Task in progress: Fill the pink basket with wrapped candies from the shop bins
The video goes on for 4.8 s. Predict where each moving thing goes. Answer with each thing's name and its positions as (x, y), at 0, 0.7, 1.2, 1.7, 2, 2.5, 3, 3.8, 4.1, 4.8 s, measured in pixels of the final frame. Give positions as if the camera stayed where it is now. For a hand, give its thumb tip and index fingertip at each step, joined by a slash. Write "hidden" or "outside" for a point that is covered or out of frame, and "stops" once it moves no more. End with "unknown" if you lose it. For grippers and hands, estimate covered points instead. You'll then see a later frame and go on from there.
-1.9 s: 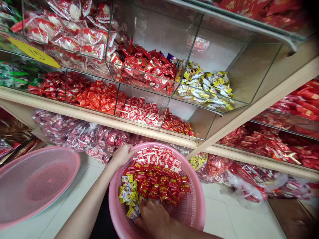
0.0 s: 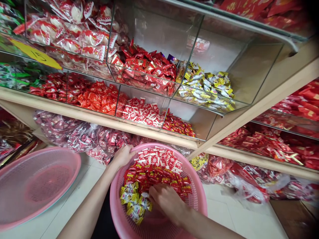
round pink plastic basket of candies: (159, 197) (158, 197) (157, 194) (154, 184) (154, 182) (155, 179) (155, 178) (155, 175) (155, 175) (155, 178)
handful of yellow-and-white wrapped candies: hidden hidden hidden hidden hidden (203, 81) (191, 79) (197, 81) (197, 76) (189, 78)
right hand: (151, 194)/(151, 197) (152, 209)/(151, 200) (150, 205)/(148, 204) (196, 101)/(196, 106) (202, 82)/(200, 84) (204, 89)/(200, 88) (187, 83)/(192, 79) (196, 90)/(196, 76) (189, 81)/(192, 75) (180, 86)/(184, 76)

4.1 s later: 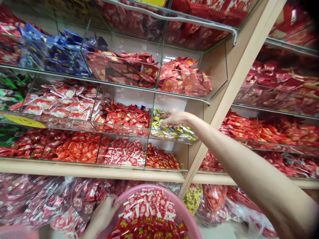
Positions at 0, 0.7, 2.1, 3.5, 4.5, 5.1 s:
round pink plastic basket of candies: (148, 235) outside outside outside stops
handful of yellow-and-white wrapped candies: (164, 121) (159, 123) outside outside hidden hidden
right hand: (159, 126)/(161, 120) (154, 130)/(157, 121) outside/(145, 232) outside outside outside

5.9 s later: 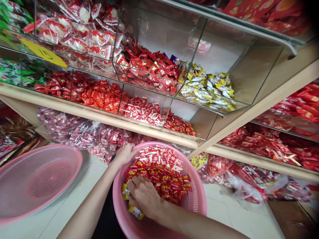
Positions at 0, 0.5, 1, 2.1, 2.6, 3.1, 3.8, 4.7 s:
right hand: (130, 194)/(130, 190) (137, 192)/(139, 191) (140, 185)/(137, 188) (127, 188)/(134, 187) (151, 193)/(152, 191) (152, 193)/(148, 191) (149, 195)/(145, 193) (159, 176)/(156, 175)

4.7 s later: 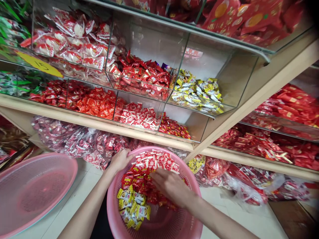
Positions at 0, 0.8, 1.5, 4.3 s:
round pink plastic basket of candies: (155, 200) (151, 185) (153, 167) (153, 164)
handful of yellow-and-white wrapped candies: hidden hidden (194, 86) (184, 86)
left hand: (134, 154)/(130, 157) (133, 153)/(130, 157) (129, 153)/(127, 151) (130, 153)/(129, 153)
right hand: (154, 181)/(152, 180) (196, 78)/(192, 79) (194, 86)/(190, 81) (179, 90)/(175, 84)

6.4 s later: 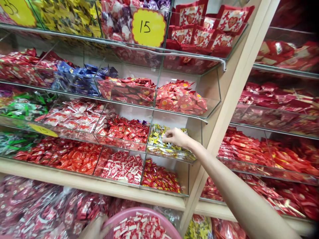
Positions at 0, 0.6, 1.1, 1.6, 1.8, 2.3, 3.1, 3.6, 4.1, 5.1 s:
round pink plastic basket of candies: (139, 238) outside outside outside outside outside outside outside outside outside
handful of yellow-and-white wrapped candies: (166, 137) (163, 140) (162, 140) (169, 146) (151, 231) outside outside hidden hidden hidden
right hand: (162, 141)/(166, 142) (160, 145)/(169, 141) (160, 145)/(166, 143) (163, 156)/(172, 157) outside outside outside outside outside (172, 142)/(171, 143)

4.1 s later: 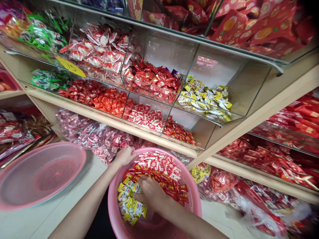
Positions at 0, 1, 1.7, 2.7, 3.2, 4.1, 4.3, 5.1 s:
round pink plastic basket of candies: (155, 199) (151, 183) (152, 177) (153, 175) (154, 175) (155, 174) (154, 174) (151, 188)
handful of yellow-and-white wrapped candies: hidden hidden (220, 100) (213, 95) (215, 90) (206, 87) (196, 90) (196, 91)
right hand: (133, 197)/(138, 187) (209, 93)/(206, 96) (220, 105)/(217, 103) (209, 102)/(212, 96) (211, 95)/(213, 89) (199, 94)/(205, 88) (190, 96)/(196, 90) (190, 92)/(199, 88)

